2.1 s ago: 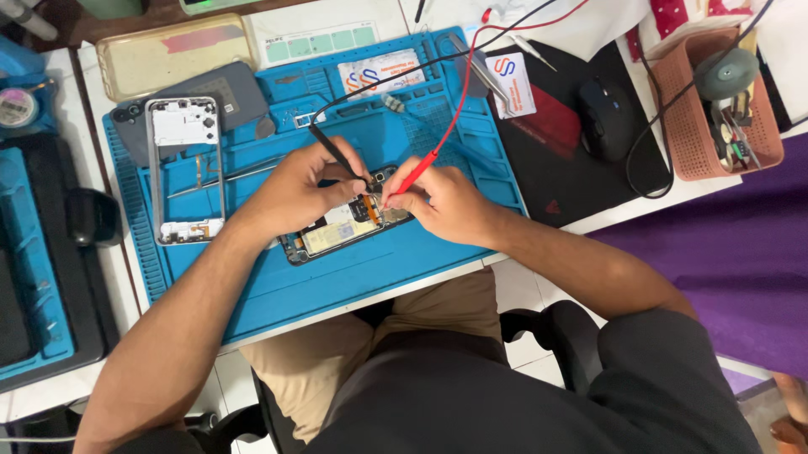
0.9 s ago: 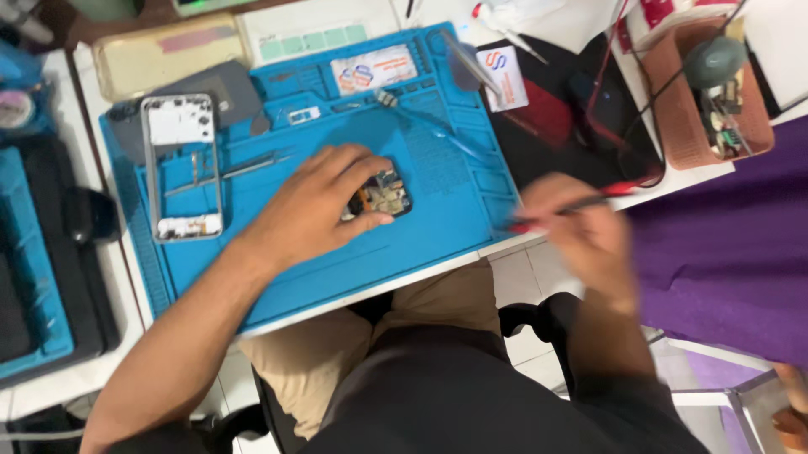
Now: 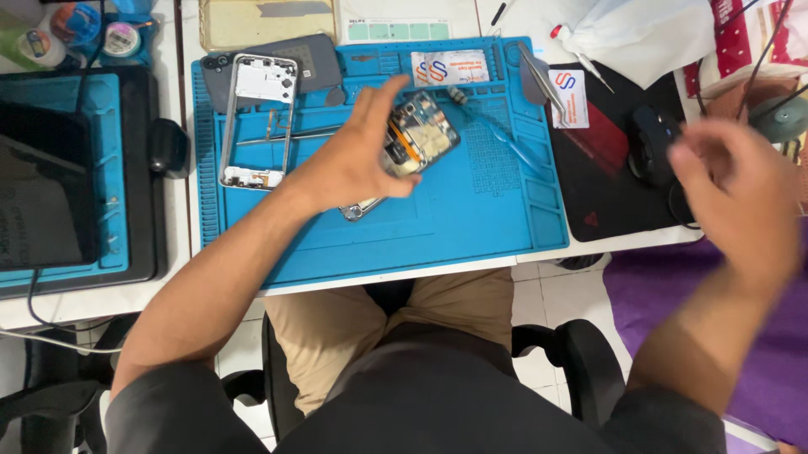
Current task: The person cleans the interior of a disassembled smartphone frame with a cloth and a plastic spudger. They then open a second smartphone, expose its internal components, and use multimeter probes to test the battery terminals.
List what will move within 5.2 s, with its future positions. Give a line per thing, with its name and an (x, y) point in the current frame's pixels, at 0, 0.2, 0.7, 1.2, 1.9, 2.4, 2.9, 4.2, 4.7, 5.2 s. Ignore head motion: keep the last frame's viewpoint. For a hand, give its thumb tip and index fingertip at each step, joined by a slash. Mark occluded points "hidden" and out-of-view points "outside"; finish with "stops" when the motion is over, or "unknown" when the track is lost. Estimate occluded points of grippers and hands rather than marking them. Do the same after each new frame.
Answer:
opened smartphone with exposed battery: (401, 151) (374, 141) (393, 143) (383, 112) (406, 85) (439, 89) (451, 101) (458, 111) (467, 94) (455, 99)
black computer mouse: (654, 144) (652, 136) (649, 136) (653, 134) (641, 129) stops
left hand: (415, 186)/(406, 85) (405, 147)/(381, 75) (395, 133)/(398, 97) (385, 103)/(371, 67) (395, 123)/(392, 81) (415, 154)/(416, 114) (420, 169)/(423, 126) (430, 175)/(435, 126) (429, 178)/(437, 136) (432, 185)/(430, 135)
right hand: (687, 157)/(703, 142) (622, 142)/(645, 109) (630, 142)/(654, 119) (640, 136)/(665, 108) (423, 101)/(424, 71) (462, 85)/(455, 58) (478, 88)/(464, 56) (453, 94)/(456, 65) (480, 71)/(478, 47) (465, 80)/(467, 54)

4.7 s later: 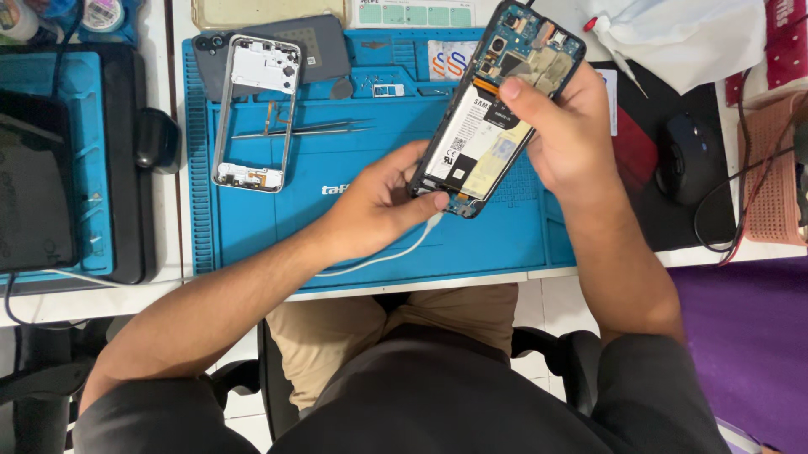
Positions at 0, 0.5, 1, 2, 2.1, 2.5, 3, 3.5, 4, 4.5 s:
opened smartphone with exposed battery: (496, 111) (482, 115) (478, 122) (478, 129) (475, 127) (479, 143) (435, 137) (390, 190) stops
black computer mouse: (687, 158) (687, 158) (687, 158) (687, 158) (687, 158) (687, 158) (699, 169) (688, 164) stops
left hand: (445, 201)/(456, 152) (447, 207)/(448, 150) (448, 210)/(449, 152) (443, 210)/(442, 158) (447, 210)/(447, 153) (447, 225)/(456, 159) (433, 227)/(428, 145) (411, 264)/(392, 197) (414, 265)/(393, 189) (411, 264)/(392, 190)
right hand: (514, 86)/(514, 57) (495, 94)/(499, 63) (485, 107)/(486, 75) (483, 114)/(493, 76) (486, 114)/(488, 77) (556, 155)/(555, 79) (678, 176)/(699, 146) (665, 172)/(690, 148) (659, 171)/(687, 145) (670, 165)/(690, 141)

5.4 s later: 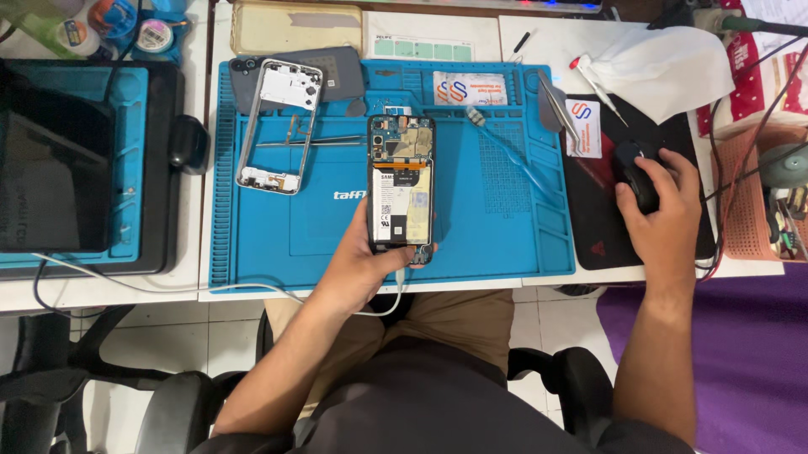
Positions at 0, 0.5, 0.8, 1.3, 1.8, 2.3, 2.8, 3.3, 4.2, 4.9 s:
opened smartphone with exposed battery: (401, 187) (401, 186) (403, 187) (401, 187) (401, 187) (401, 188) (404, 189) (405, 190) (391, 223) (405, 221)
left hand: (412, 251)/(398, 189) (411, 251)/(399, 189) (410, 251)/(398, 190) (409, 251)/(396, 189) (409, 251)/(397, 189) (409, 250)/(396, 187) (412, 253)/(399, 192) (411, 254)/(400, 193) (391, 235)/(416, 195) (399, 257)/(415, 193)
right hand: (622, 188)/(640, 165) (625, 189)/(646, 162) (627, 193)/(656, 172) (623, 197)/(636, 174) stops

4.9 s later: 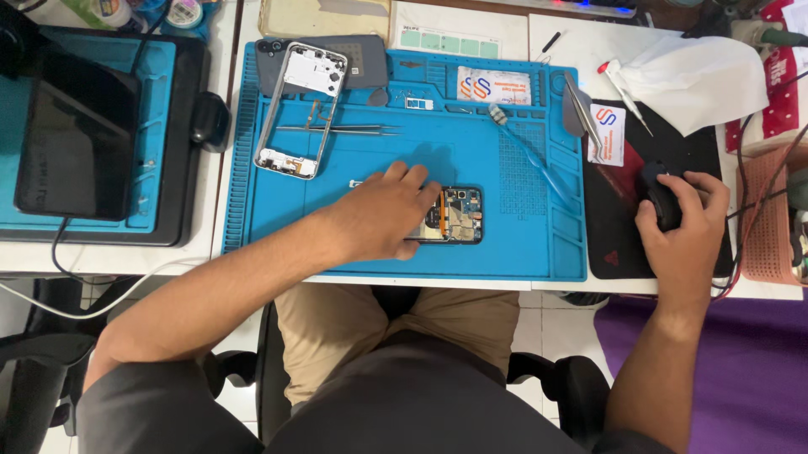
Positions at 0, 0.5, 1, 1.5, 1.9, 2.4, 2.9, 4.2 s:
silver and white phone midframe: (300, 111) (303, 108) (319, 77) (328, 67) (312, 14) (333, 63) (354, 67) (354, 67)
left hand: (411, 249)/(432, 186) (330, 163)/(286, 88) (286, 139)/(292, 36) (292, 100)/(334, 12) (290, 53)/(267, 38) (295, 101)/outside (338, 114)/(375, 7) (393, 255)/(415, 169)
right hand: (647, 209)/(661, 187) (647, 210)/(661, 189) (647, 208)/(670, 184) (647, 209)/(677, 190) (647, 208)/(678, 188) (647, 207)/(678, 187) (651, 207)/(683, 184) (663, 203)/(684, 190)

